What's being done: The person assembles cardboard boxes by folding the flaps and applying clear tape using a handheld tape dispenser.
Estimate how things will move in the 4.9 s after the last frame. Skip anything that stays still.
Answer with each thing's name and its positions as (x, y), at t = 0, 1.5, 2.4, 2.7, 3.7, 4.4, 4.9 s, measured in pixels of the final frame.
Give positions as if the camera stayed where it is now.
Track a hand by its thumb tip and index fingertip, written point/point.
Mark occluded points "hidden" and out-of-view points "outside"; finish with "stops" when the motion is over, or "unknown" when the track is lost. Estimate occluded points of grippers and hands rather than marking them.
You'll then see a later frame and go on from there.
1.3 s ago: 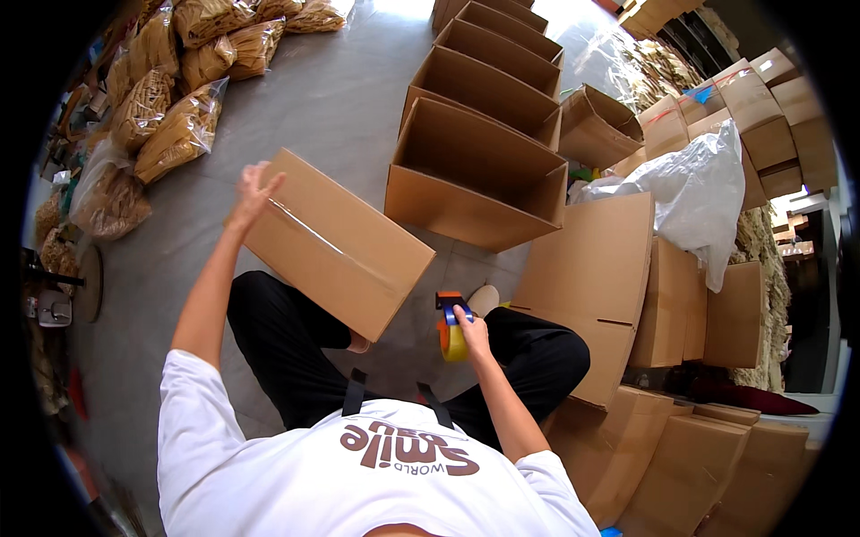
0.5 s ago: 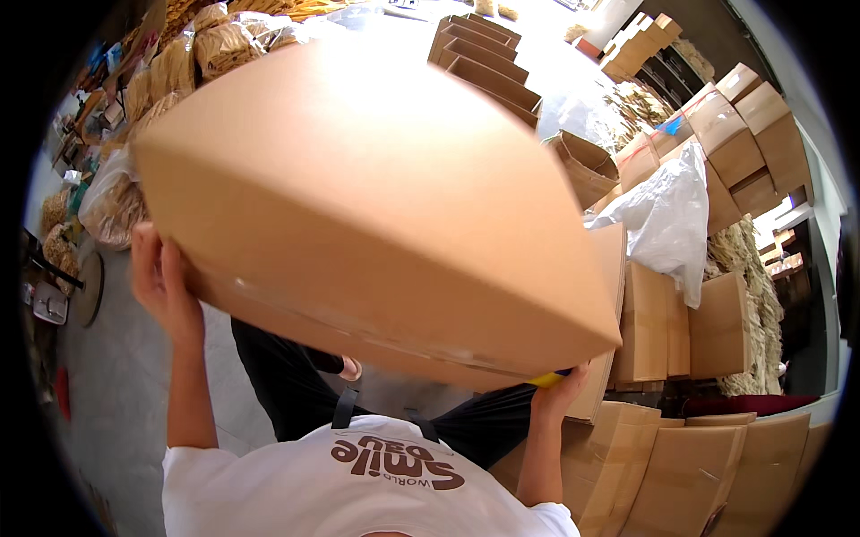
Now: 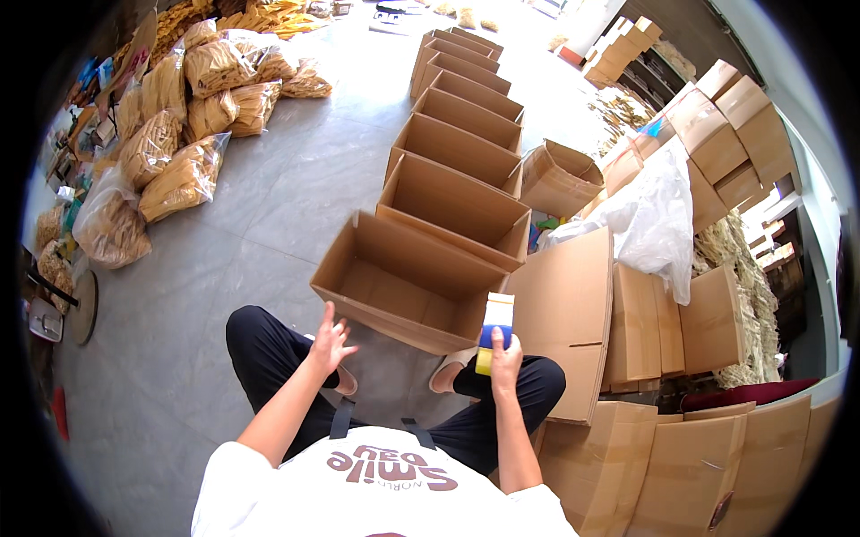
blue and orange tape dispenser: (494, 332) (549, 346) (627, 403) (627, 405) (644, 373) (696, 361) (453, 292)
brown cardboard box: (560, 315) (560, 315) (560, 315) (560, 315) (527, 304) (515, 291) (344, 299)
left hand: (325, 304)/(332, 314) (435, 263)/(433, 260) (557, 368)/(584, 364) (556, 385)/(586, 386) (557, 319)/(563, 313) (527, 286)/(531, 280) (373, 337)/(378, 333)
right hand: (500, 328)/(502, 336) (582, 360)/(562, 347) (609, 404)/(621, 402) (605, 407)/(617, 405) (613, 381)/(637, 375) (676, 386)/(687, 359) (438, 328)/(452, 304)

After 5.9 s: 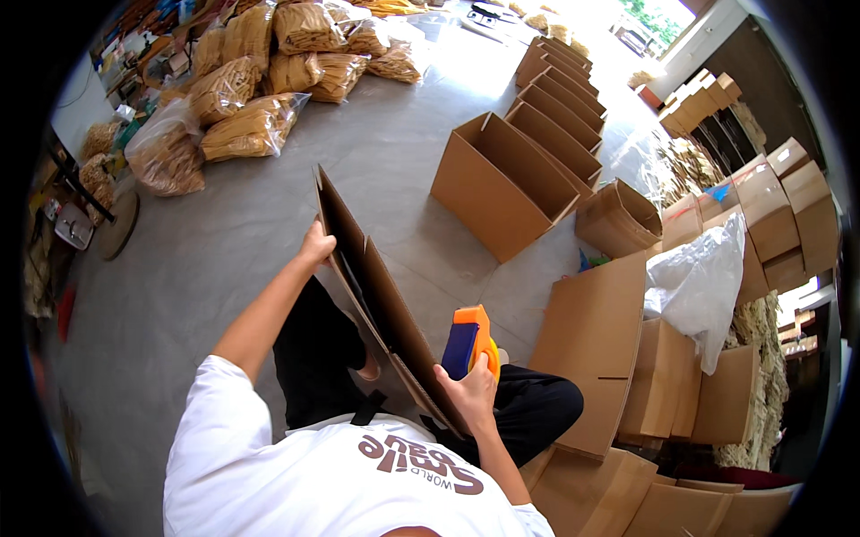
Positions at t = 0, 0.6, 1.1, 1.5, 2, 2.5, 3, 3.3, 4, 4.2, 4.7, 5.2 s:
blue and orange tape dispenser: (470, 344) (526, 264) (534, 289) (504, 380) (469, 332) (523, 312) (495, 325) (431, 271) (432, 295) (431, 293) (435, 296) (445, 292)
brown cardboard box: (383, 309) (429, 289) (412, 295) (435, 314) (440, 308) (439, 317) (434, 325) (438, 335) (436, 322) (436, 322) (436, 322) (432, 329)
left hand: (335, 238)/(333, 213) (363, 319)/(361, 278) (348, 226)/(346, 212) (377, 281)/(381, 253) (363, 310)/(373, 286) (398, 290)/(367, 233) (399, 261)/(388, 248) (399, 262)/(395, 248) (409, 255)/(411, 270) (408, 250)/(410, 266) (415, 255)/(415, 268) (410, 290)/(417, 267)
right hand: (440, 368)/(475, 361) (492, 276)/(526, 274) (494, 309)/(530, 304) (482, 400)/(505, 387) (467, 352)/(481, 344) (548, 319)/(535, 313) (510, 328)/(500, 335) (457, 273)/(445, 286) (456, 294)/(445, 300) (455, 293)/(445, 302) (460, 295)/(448, 298) (476, 285)/(459, 293)

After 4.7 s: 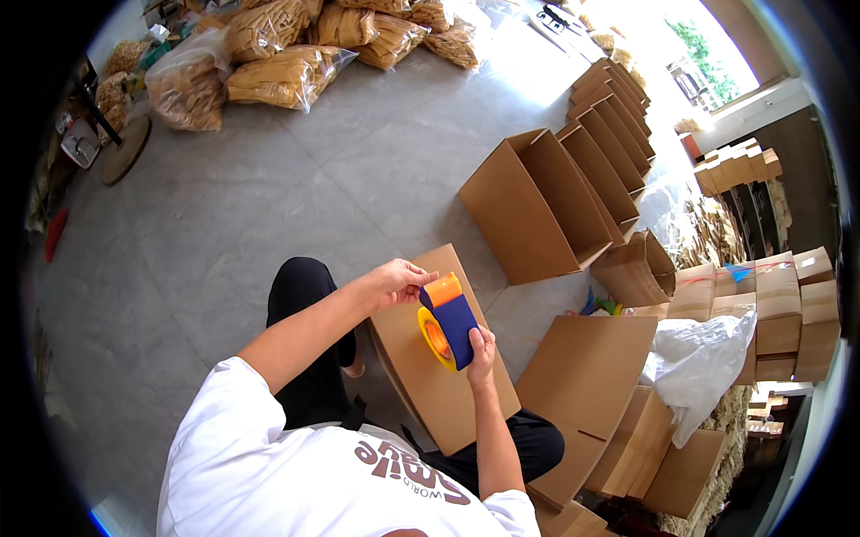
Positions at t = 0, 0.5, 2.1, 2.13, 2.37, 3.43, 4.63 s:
left hand: (436, 272)/(431, 284) (419, 302)/(431, 279) (415, 283)/(425, 277) (418, 286)/(429, 281) (428, 293)/(440, 290) (416, 282)/(418, 279) (377, 275)/(369, 273)
right hand: (473, 328)/(458, 325) (492, 321)/(472, 323) (476, 311)/(467, 331) (477, 312)/(467, 332) (477, 313)/(463, 331) (455, 321)/(450, 319) (458, 343)/(458, 345)

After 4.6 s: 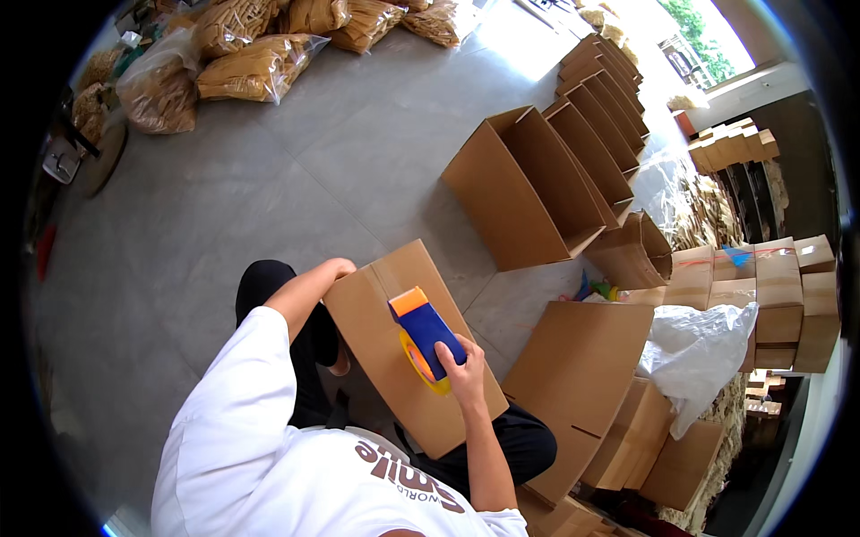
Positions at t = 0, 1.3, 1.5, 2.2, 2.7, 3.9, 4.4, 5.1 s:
blue and orange tape dispenser: (426, 338) (432, 371) (416, 345) (402, 351) (428, 384) (449, 441) (433, 434) (446, 433)
brown cardboard box: (414, 348) (379, 280) (364, 259) (359, 256) (367, 270) (376, 278) stops
left hand: (356, 268)/(348, 267) (373, 246)/(369, 205) (378, 263)/(374, 215) (369, 272)/(366, 210) (384, 287)/(375, 227) (432, 379)/(433, 393) (423, 422)/(425, 422) (432, 451)/(432, 451)
right hand: (436, 344)/(438, 345) (443, 381)/(446, 379) (423, 359)/(427, 353) (396, 347)/(408, 357) (456, 379)/(437, 380) (455, 475)/(456, 445) (407, 461)/(433, 434) (417, 444)/(438, 426)

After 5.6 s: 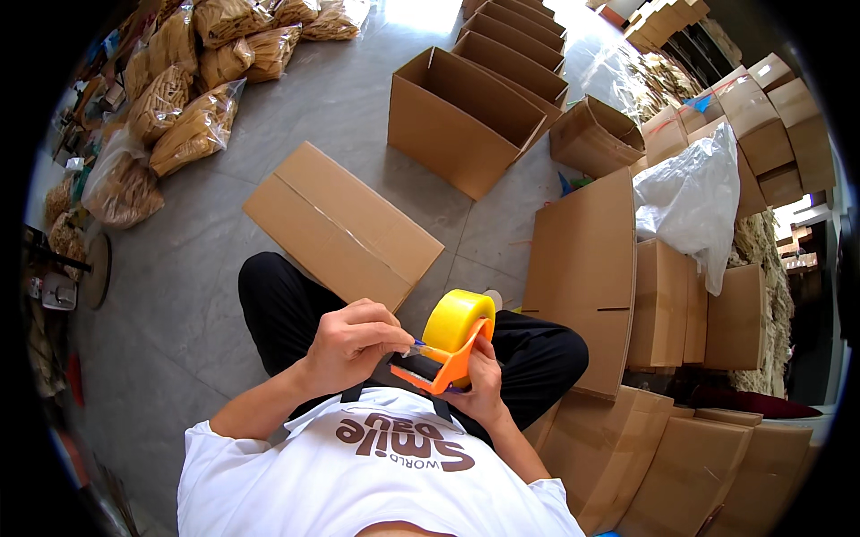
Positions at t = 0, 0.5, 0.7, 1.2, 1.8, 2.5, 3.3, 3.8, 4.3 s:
blue and orange tape dispenser: (447, 344) (444, 340) (445, 332) (475, 315) (494, 294) (651, 319) (609, 324) (618, 335) (684, 371)
brown cardboard box: (343, 228) (343, 228) (343, 228) (343, 228) (390, 219) (435, 171) stops
brown cardboard box: (582, 279) (582, 279) (582, 279) (582, 279) (582, 279) (582, 279) (582, 279) (581, 260) (582, 269)
left hand: (402, 342)/(409, 340) (394, 334)/(401, 328) (377, 316)/(389, 282) (304, 214)/(310, 197) (310, 158)/(294, 158) (404, 223)/(375, 188) (539, 285)/(572, 264) (555, 303)/(584, 297) (591, 290)/(597, 287)
right hand: (430, 381)/(445, 349) (429, 378)/(441, 348) (431, 368)/(447, 342) (454, 331)/(465, 323) (484, 290)/(487, 288) (620, 321)/(645, 333) (585, 326)/(606, 336) (594, 336)/(614, 345) (662, 367)/(677, 366)

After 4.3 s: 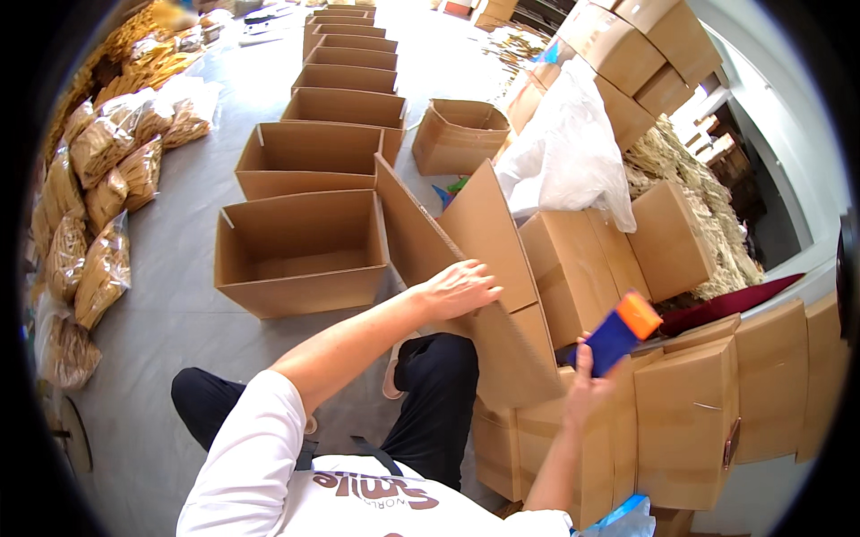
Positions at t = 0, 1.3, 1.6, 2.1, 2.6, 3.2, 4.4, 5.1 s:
blue and orange tape dispenser: (617, 337) (366, 381) (338, 391) (355, 379) (381, 339) (323, 289) (377, 292) (352, 342)
brown cardboard box: (457, 289) (247, 403) (251, 410) (261, 407) (265, 374) (273, 371) (303, 361) (304, 375)
left hand: (483, 300)/(487, 295) (299, 398)/(294, 394) (196, 345)/(184, 342) (201, 361)/(176, 360) (232, 380)/(222, 356) (210, 344)/(162, 325) (252, 368)/(243, 316) (246, 328)/(238, 325)
right hand: (588, 345)/(608, 334) (363, 408)/(368, 391) (345, 436)/(357, 397) (350, 417)/(365, 382) (370, 377)/(394, 346) (310, 325)/(333, 294) (374, 316)/(384, 301) (359, 341)/(359, 344)

